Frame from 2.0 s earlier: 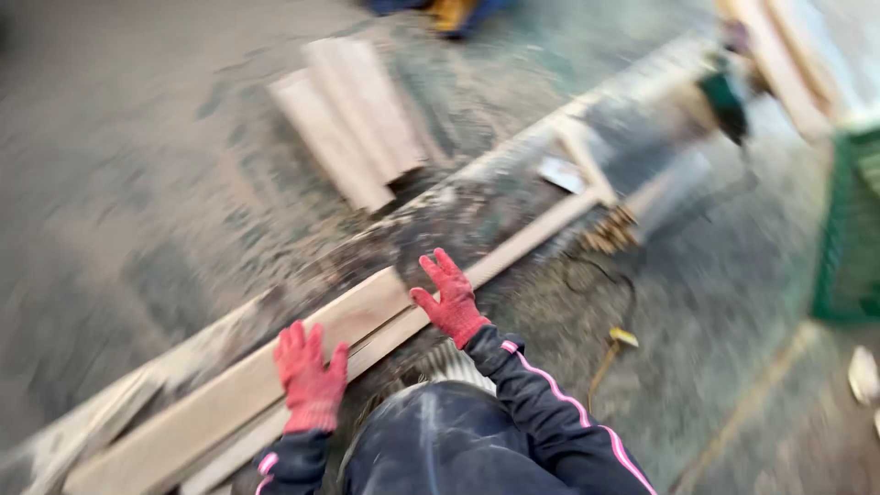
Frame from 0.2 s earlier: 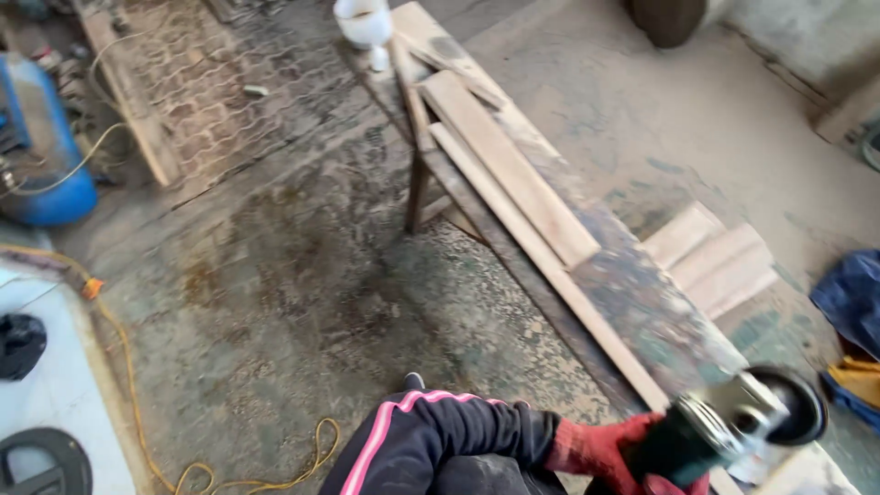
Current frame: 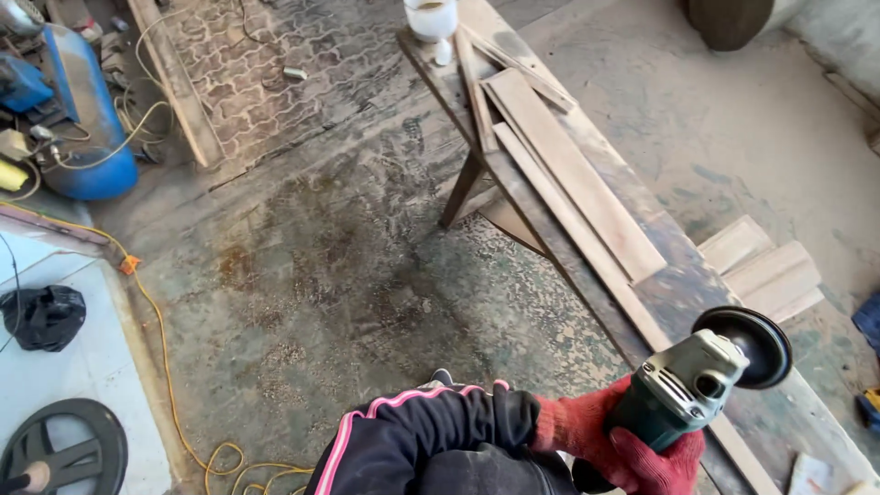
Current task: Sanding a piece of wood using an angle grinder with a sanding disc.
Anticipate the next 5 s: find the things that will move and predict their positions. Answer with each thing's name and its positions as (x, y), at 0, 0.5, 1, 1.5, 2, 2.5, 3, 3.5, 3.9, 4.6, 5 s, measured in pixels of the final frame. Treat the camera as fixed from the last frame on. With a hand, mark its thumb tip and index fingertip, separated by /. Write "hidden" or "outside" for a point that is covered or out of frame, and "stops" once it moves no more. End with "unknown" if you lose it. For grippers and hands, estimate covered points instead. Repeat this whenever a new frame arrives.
green and silver angle grinder: (683, 389) (628, 283) (578, 124) (619, 111) (593, 55) (601, 29) (634, 14) outside outside outside outside
left hand: (646, 426)/(677, 413) (604, 369)/(620, 304) (575, 253)/(613, 219) (559, 233)/(597, 228) (550, 206)/(566, 224) (549, 210)/(544, 220) (543, 213)/(542, 218) (537, 194)/(534, 197) (535, 193)/(528, 200) (531, 187)/(516, 195) (531, 158)/(524, 167)
right hand: (627, 444)/(652, 389) (596, 333)/(657, 291) (542, 201)/(621, 184) (585, 214)/(646, 236) (493, 229)/(514, 232) (486, 197)/(511, 216) (494, 186)/(515, 210) (493, 163)/(519, 186) (487, 161)/(515, 185) (478, 157)/(508, 182) (474, 151)/(502, 173)

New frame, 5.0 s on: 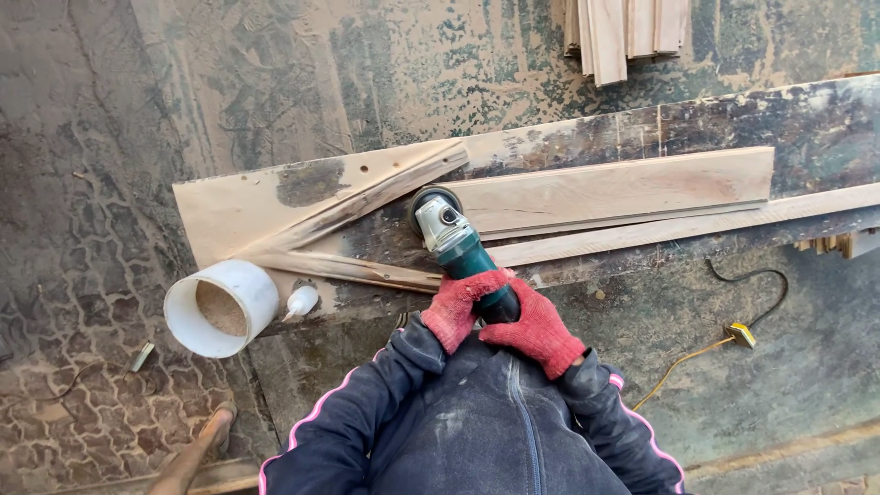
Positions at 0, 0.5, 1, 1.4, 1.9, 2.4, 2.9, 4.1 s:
green and silver angle grinder: (459, 249) (560, 228) (548, 229) (571, 234) (548, 237) (537, 240) (521, 235) (488, 244)
left hand: (517, 273)/(497, 259) (594, 277)/(578, 257) (585, 273)/(571, 255) (608, 279)/(590, 263) (591, 282)/(573, 262) (578, 283)/(559, 264) (570, 274)/(539, 258) (544, 277)/(510, 265)
right hand: (472, 337)/(491, 287) (527, 319)/(555, 294) (524, 318)/(547, 286) (541, 322)/(565, 294) (527, 328)/(546, 285) (523, 327)/(540, 290) (512, 322)/(533, 285) (488, 328)/(510, 289)

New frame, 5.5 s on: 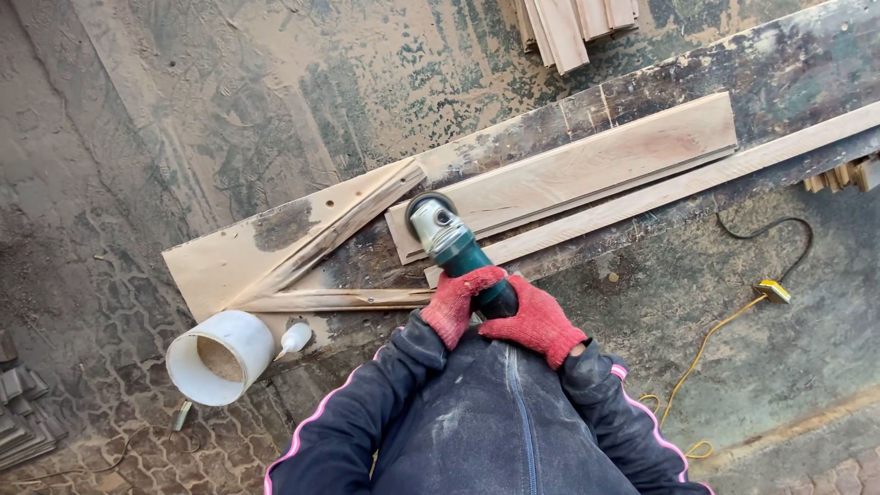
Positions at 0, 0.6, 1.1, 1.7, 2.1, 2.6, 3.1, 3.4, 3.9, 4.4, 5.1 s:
green and silver angle grinder: (455, 249) (445, 248) (441, 250) (506, 232) (449, 266) (458, 257) (478, 248) (446, 262) (446, 255) (461, 237) (505, 225)
left hand: (504, 278)/(487, 266) (495, 272)/(479, 261) (485, 272)/(470, 263) (544, 268)/(532, 255) (495, 290)/(484, 279) (507, 286)/(489, 269) (506, 275)/(508, 266) (495, 286)/(482, 274) (492, 281)/(483, 270) (505, 261)/(489, 250) (543, 259)/(532, 247)
right hand: (475, 333)/(496, 290) (466, 330)/(487, 288) (464, 331)/(485, 288) (498, 321)/(524, 292) (473, 347)/(492, 302) (470, 343)/(491, 299) (479, 333)/(499, 287) (469, 342)/(489, 296) (471, 337)/(492, 294) (477, 322)/(498, 283) (499, 316)/(525, 286)

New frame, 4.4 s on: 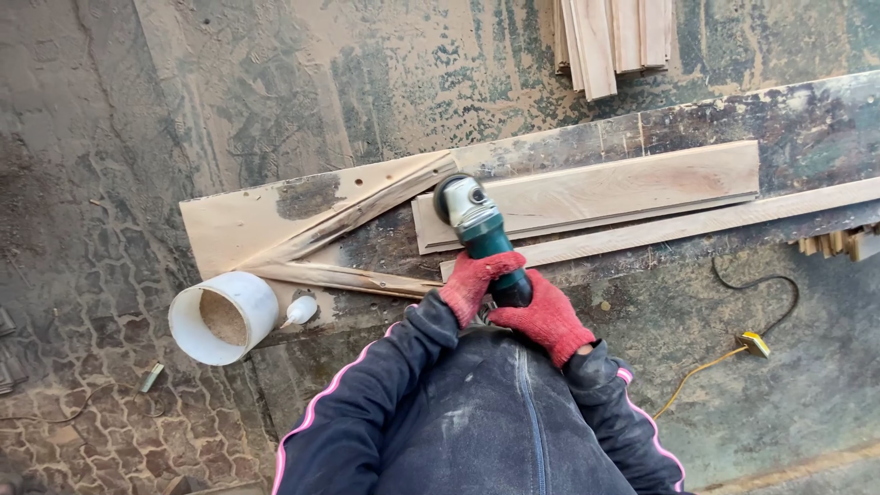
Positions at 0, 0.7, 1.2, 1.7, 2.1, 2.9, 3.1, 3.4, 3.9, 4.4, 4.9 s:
green and silver angle grinder: (483, 232) (528, 228) (486, 250) (472, 253) (495, 244) (481, 249) (462, 253) (506, 242) (474, 242) (474, 237) (577, 222)
left hand: (523, 262)/(507, 251) (563, 266)/(551, 253) (531, 287)/(517, 269) (522, 288)/(505, 272) (536, 283)/(522, 265) (522, 287)/(508, 270) (509, 285)/(497, 269) (538, 276)/(527, 263) (518, 276)/(505, 260) (521, 270)/(506, 257) (624, 259)/(601, 246)
right hand: (485, 319)/(509, 285) (508, 317)/(535, 291) (494, 335)/(518, 296) (484, 337)/(505, 296) (495, 329)/(518, 285) (487, 335)/(509, 293) (483, 336)/(503, 294) (496, 327)/(518, 286) (489, 325)/(510, 288) (488, 322)/(509, 286) (566, 310)/(585, 281)

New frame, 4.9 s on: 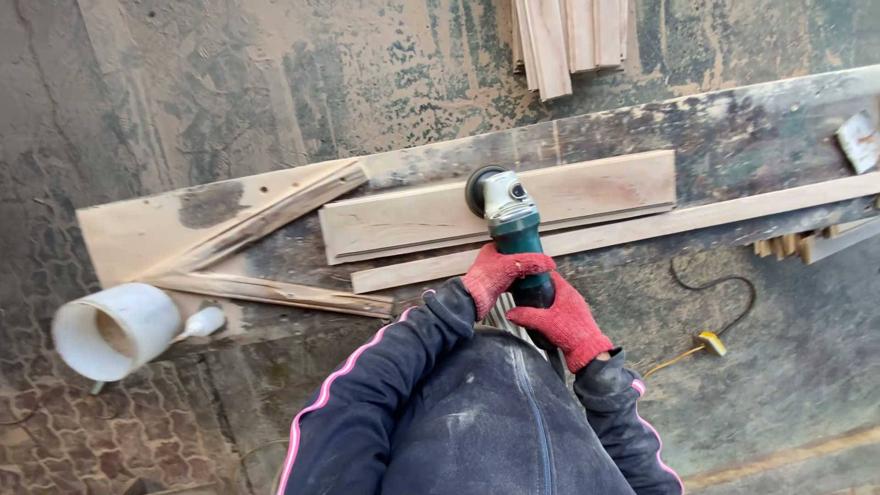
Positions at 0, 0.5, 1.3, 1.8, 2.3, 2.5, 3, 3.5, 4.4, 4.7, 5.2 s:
green and silver angle grinder: (514, 227) (490, 225) (452, 245) (464, 233) (458, 243) (476, 238) (476, 236) (446, 248) (458, 239) (454, 244) (447, 251)
left hand: (555, 267)/(538, 252) (539, 260)/(523, 246) (505, 253)/(492, 241) (509, 248)/(497, 237) (507, 259)/(491, 249) (519, 257)/(502, 248) (522, 258)/(505, 250) (494, 263)/(477, 251) (500, 257)/(487, 245) (497, 261)/(484, 251) (483, 265)/(471, 256)
right hand: (499, 317)/(524, 286) (506, 316)/(524, 278) (486, 324)/(503, 282) (488, 317)/(507, 277) (485, 325)/(502, 283) (495, 326)/(513, 285) (495, 323)/(513, 283) (478, 329)/(494, 285) (482, 325)/(500, 283) (479, 326)/(497, 285) (474, 332)/(491, 289)

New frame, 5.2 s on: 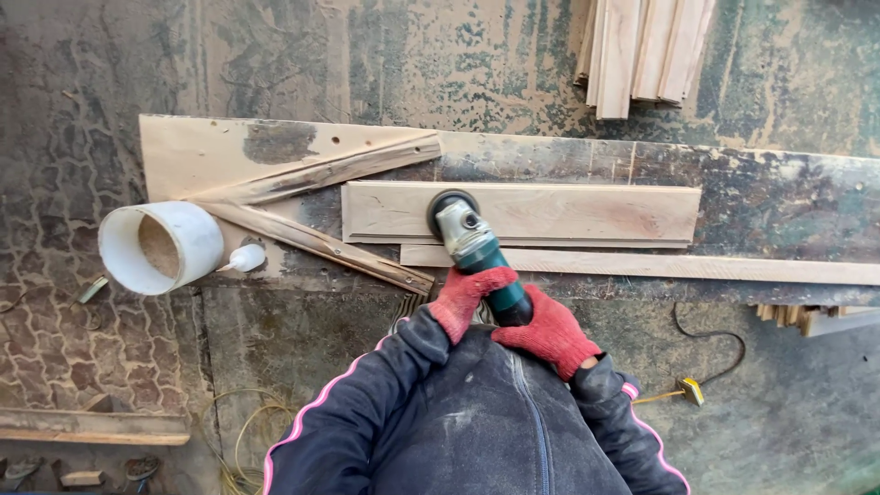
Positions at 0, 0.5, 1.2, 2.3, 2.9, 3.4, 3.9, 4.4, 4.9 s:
green and silver angle grinder: (477, 250) (518, 248) (416, 231) (402, 239) (522, 250) (421, 249) (486, 260) (392, 240) (532, 251)
left hand: (512, 273)/(500, 261) (551, 278)/(538, 263) (456, 249)/(445, 236) (440, 255)/(430, 242) (550, 280)/(537, 265) (460, 270)/(447, 253) (520, 285)/(507, 271) (432, 258)/(418, 245) (568, 281)/(553, 265)
right hand: (487, 337)/(510, 298) (512, 336)/(536, 302) (440, 319)/(460, 279) (428, 324)/(449, 284) (508, 342)/(533, 308) (445, 334)/(462, 290) (493, 348)/(514, 308) (433, 321)/(445, 279) (524, 342)/(544, 308)

